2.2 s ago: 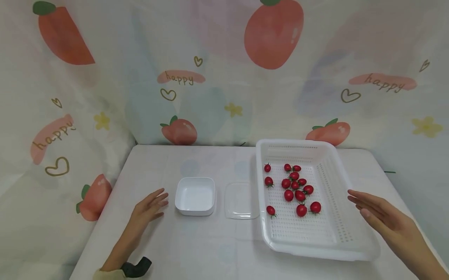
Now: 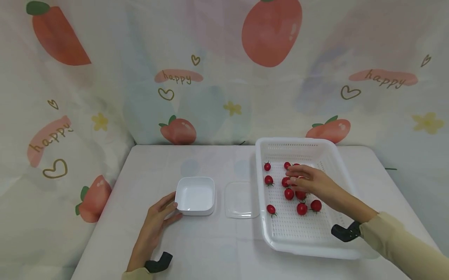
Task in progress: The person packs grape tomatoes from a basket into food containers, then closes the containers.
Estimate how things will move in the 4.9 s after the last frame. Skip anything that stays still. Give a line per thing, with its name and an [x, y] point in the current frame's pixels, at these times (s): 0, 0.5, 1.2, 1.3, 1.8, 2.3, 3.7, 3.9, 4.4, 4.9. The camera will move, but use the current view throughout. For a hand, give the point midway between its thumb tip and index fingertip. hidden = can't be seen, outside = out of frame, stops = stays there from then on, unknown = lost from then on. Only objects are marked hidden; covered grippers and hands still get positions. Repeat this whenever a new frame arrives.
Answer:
red grape tomato: [269, 180] [269, 180] [269, 180] [269, 180] [268, 179] [269, 180] [280, 171] [272, 175] [252, 180] [227, 188]
right hand: [297, 175] [288, 172] [278, 177] [277, 179] [275, 180] [274, 180] [285, 172] [278, 174] [257, 181] [232, 188]

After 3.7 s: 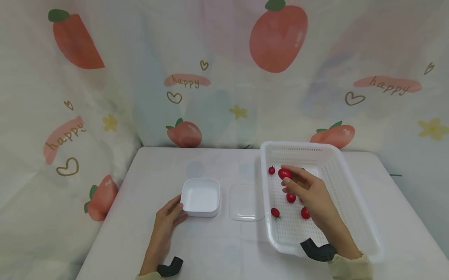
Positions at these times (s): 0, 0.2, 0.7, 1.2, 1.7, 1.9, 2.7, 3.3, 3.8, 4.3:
red grape tomato: [285, 173] [277, 177] [258, 181] [233, 188] [209, 189] [203, 188] [196, 191] [195, 198] [195, 200] [194, 202]
right hand: [290, 174] [283, 176] [263, 182] [238, 188] [214, 189] [209, 189] [203, 191] [203, 198] stops

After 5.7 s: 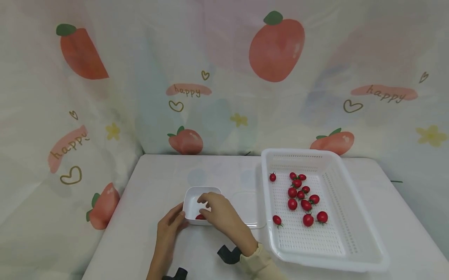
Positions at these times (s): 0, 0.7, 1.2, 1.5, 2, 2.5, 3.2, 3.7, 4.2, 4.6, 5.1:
red grape tomato: [277, 220] [277, 220] [277, 220] [277, 220] [277, 220] [277, 220] [276, 223] [277, 228] [280, 235] [281, 245] [284, 246]
right hand: [208, 206] [236, 205] [259, 205] [271, 203] [288, 207] [285, 213] [284, 219] [283, 225] [286, 234] [288, 243] [291, 248]

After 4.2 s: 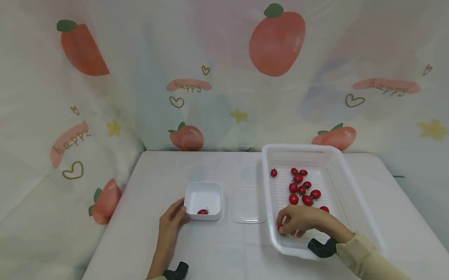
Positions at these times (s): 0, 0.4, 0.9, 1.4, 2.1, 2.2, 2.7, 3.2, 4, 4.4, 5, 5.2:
red grape tomato: [281, 229] [282, 239] [285, 240] [281, 228] [279, 217] [276, 215] [266, 209] [251, 211] [227, 209] [217, 202] [211, 196] [208, 196]
right hand: [287, 229] [289, 238] [292, 242] [286, 229] [283, 215] [281, 213] [272, 209] [258, 211] [232, 209] [224, 201] [217, 196] [215, 196]

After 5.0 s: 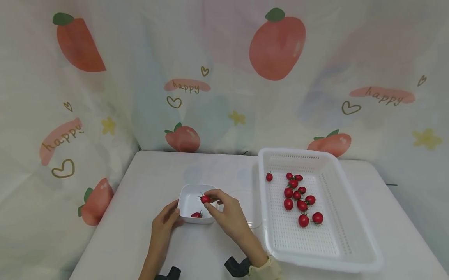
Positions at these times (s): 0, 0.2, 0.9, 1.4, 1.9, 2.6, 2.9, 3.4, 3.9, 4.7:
red grape tomato: [206, 199] [202, 199] [198, 198] [195, 198] [195, 202] [195, 202] stops
right hand: [212, 199] [210, 199] [206, 199] [203, 199] [205, 202] [206, 202] [205, 201] [211, 194] [226, 190] [267, 189]

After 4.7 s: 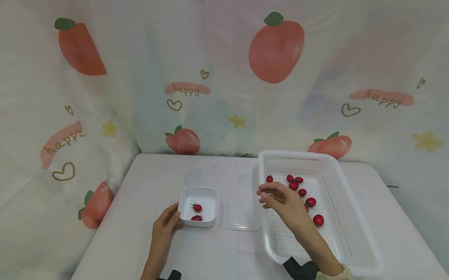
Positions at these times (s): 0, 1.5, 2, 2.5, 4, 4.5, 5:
red grape tomato: [299, 180] [299, 180] [299, 180] [299, 179] [304, 173] [299, 174] [289, 178]
right hand: [267, 191] [313, 172] [310, 173] [307, 179] [308, 174] [305, 174] [294, 179]

